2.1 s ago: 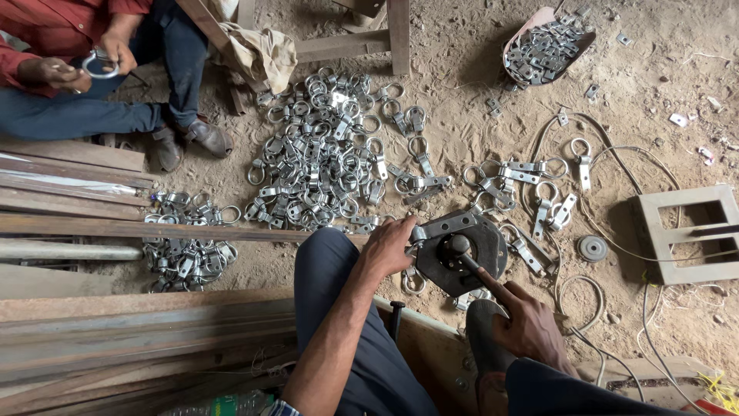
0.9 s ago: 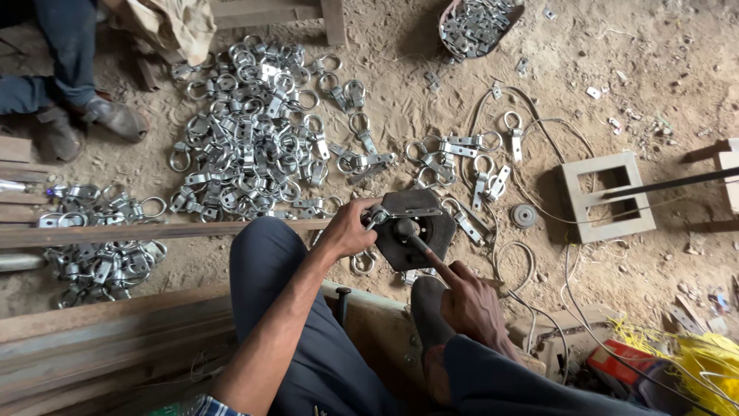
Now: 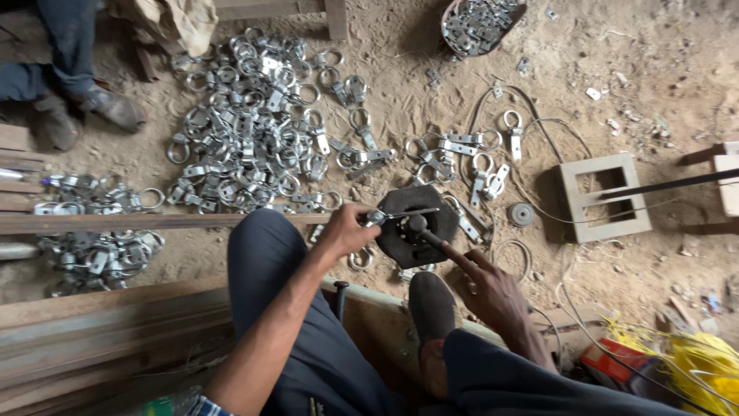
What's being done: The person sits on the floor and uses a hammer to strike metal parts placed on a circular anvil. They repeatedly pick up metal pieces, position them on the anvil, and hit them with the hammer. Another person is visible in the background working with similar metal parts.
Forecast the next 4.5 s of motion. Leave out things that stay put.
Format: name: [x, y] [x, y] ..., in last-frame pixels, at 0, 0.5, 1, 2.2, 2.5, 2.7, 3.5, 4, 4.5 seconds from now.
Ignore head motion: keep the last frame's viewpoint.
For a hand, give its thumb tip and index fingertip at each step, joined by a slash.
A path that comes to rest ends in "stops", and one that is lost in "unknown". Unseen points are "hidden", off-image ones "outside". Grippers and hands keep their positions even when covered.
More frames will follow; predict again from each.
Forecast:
ball-peen hammer: [436, 243] [443, 242] [469, 237] [438, 221] [497, 225] [442, 242] [451, 232] [474, 222] [469, 206]
metal ring with strap bracket: [395, 215] [391, 206] [390, 197] [388, 206] [396, 203] stops
left hand: [375, 231]/[378, 212] [366, 206]/[365, 204] [354, 180]/[358, 205] [360, 183]/[368, 203] [358, 180]/[364, 202] [360, 181]/[366, 204] [367, 184]/[370, 208] [367, 183]/[373, 203] [367, 180]/[365, 205]
right hand: [457, 277]/[448, 245] [464, 273]/[454, 243] [483, 261]/[474, 243] [449, 250]/[442, 223] [492, 249]/[498, 223] [453, 262]/[448, 236] [454, 266]/[450, 235] [469, 240]/[465, 219] [478, 239]/[475, 206]

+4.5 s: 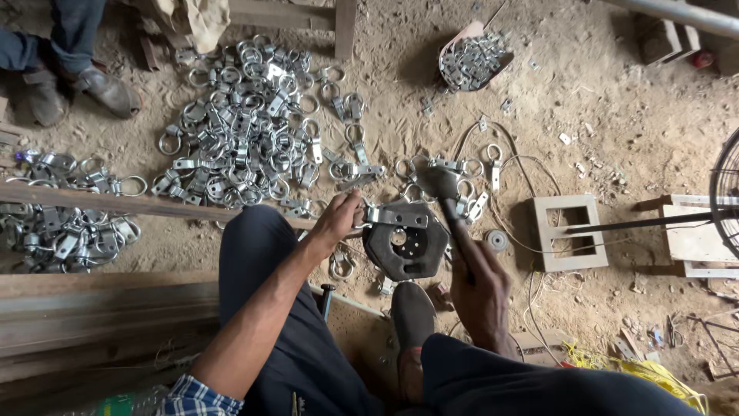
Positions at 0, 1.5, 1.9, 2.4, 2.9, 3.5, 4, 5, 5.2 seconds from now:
ball-peen hammer: [455, 223] [432, 244] [436, 245] [452, 239] [458, 259] [477, 274] [478, 288] [545, 307] [511, 330]
metal ring with strap bracket: [387, 216] [374, 209] [378, 205] [368, 210] [364, 221] [396, 225] [382, 226] stops
left hand: [356, 189]/[352, 214] [345, 185]/[350, 200] [360, 208]/[345, 182] [354, 227]/[339, 178] [353, 239]/[346, 204] [376, 242]/[375, 207] [352, 241]/[354, 204] [353, 247]/[355, 211] [353, 250]/[355, 212]
right hand: [460, 255]/[461, 223] [434, 272]/[437, 243] [444, 278]/[443, 250] [460, 269]/[464, 239] [471, 290]/[482, 256] [487, 295]/[486, 280] [487, 302]/[478, 299] [550, 303]/[540, 301] [524, 327]/[513, 322]

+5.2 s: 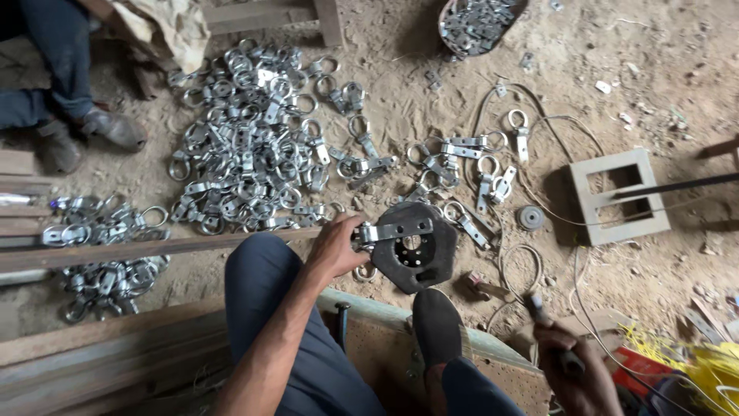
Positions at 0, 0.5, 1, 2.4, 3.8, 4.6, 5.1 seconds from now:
ball-peen hammer: [548, 329] [495, 313] [499, 277] [464, 272] stops
metal ring with strap bracket: [387, 231] [391, 239] [401, 244] [401, 248] [396, 247] stops
left hand: [365, 259]/[363, 218] [366, 267]/[362, 222] [384, 278]/[374, 223] [369, 264]/[379, 223] [358, 257]/[371, 219] stops
right hand: [565, 325]/[551, 320] [505, 320]/[496, 306] [500, 327]/[513, 290] [465, 314]/[470, 275] stops

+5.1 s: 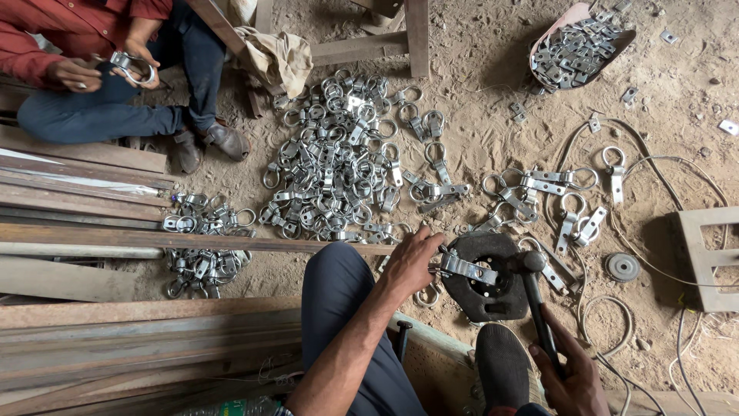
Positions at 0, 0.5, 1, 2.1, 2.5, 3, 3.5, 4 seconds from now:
ball-peen hammer: [536, 303] [537, 304] [534, 303] [539, 297] [503, 281] [501, 279] [499, 284] [503, 277]
metal ring with strap bracket: [461, 268] [462, 266] [462, 263] [460, 253] [453, 248] [453, 245] stops
left hand: [425, 271]/[440, 237] [413, 262]/[433, 233] [416, 259]/[437, 233] [409, 247]/[422, 213] [405, 240]/[423, 208] [406, 238]/[421, 209] [408, 233]/[419, 205] [404, 226]/[413, 201]
right hand: [535, 349]/[547, 309] [535, 348]/[548, 311] [533, 347]/[544, 309] [536, 333]/[545, 296] [506, 321]/[507, 283] [508, 317]/[508, 279] [509, 320]/[507, 293] [507, 319]/[509, 281]

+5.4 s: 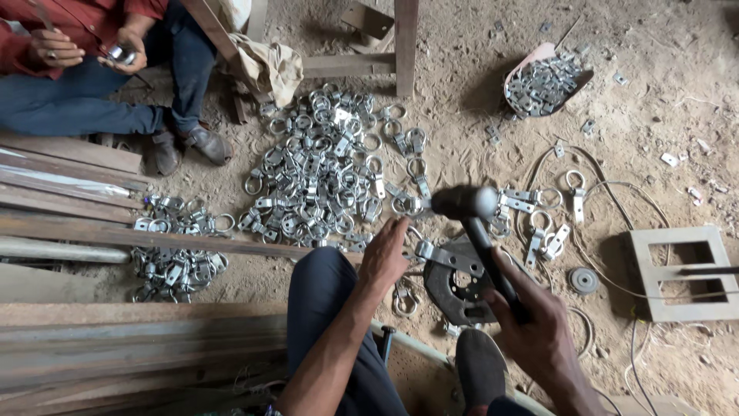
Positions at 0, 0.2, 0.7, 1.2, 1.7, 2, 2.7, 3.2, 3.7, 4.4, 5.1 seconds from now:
ball-peen hammer: [487, 254] [495, 273] [495, 289] stops
left hand: [394, 251]/[405, 220] [396, 257]/[407, 227] [395, 257]/[409, 223] [397, 261]/[408, 224] [398, 262]/[408, 225] [401, 262]/[408, 223] [401, 262]/[409, 225] [400, 263]/[408, 224] [410, 269]/[409, 223] [387, 258]/[400, 224] [391, 264]/[400, 225]
right hand: [488, 299]/[498, 253] [494, 313]/[504, 277] [494, 324]/[501, 293] [495, 325]/[503, 295] [494, 322]/[503, 293] stops

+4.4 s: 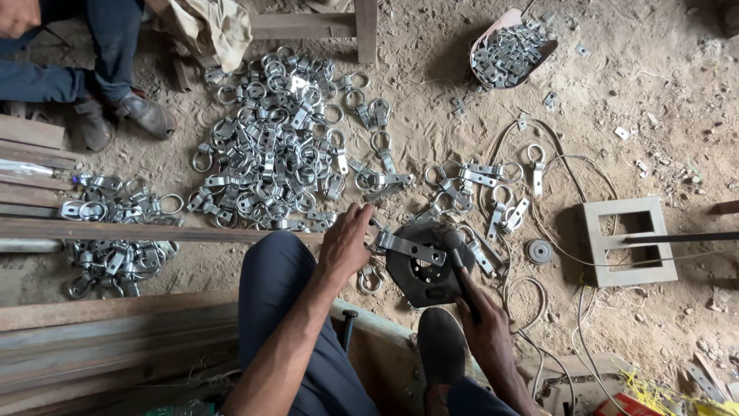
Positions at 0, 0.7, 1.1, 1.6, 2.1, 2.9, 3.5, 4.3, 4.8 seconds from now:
ball-peen hammer: [462, 275] [461, 274] [464, 275] [464, 273] [463, 274] [465, 276] [465, 272] [435, 273] [445, 273]
left hand: [352, 241]/[364, 204] [356, 247]/[364, 206] [356, 244]/[366, 204] [355, 244]/[366, 204] [357, 245]/[368, 205] [357, 245]/[371, 210] [363, 248]/[374, 207] [362, 253]/[379, 220] [394, 244]/[393, 190]
right hand: [457, 303]/[465, 273] [458, 302]/[466, 269] [460, 302]/[467, 270] [458, 302]/[467, 270] [458, 301]/[466, 269] [462, 302]/[470, 269] [459, 302]/[467, 270] [444, 310]/[442, 275] [448, 308]/[448, 275]

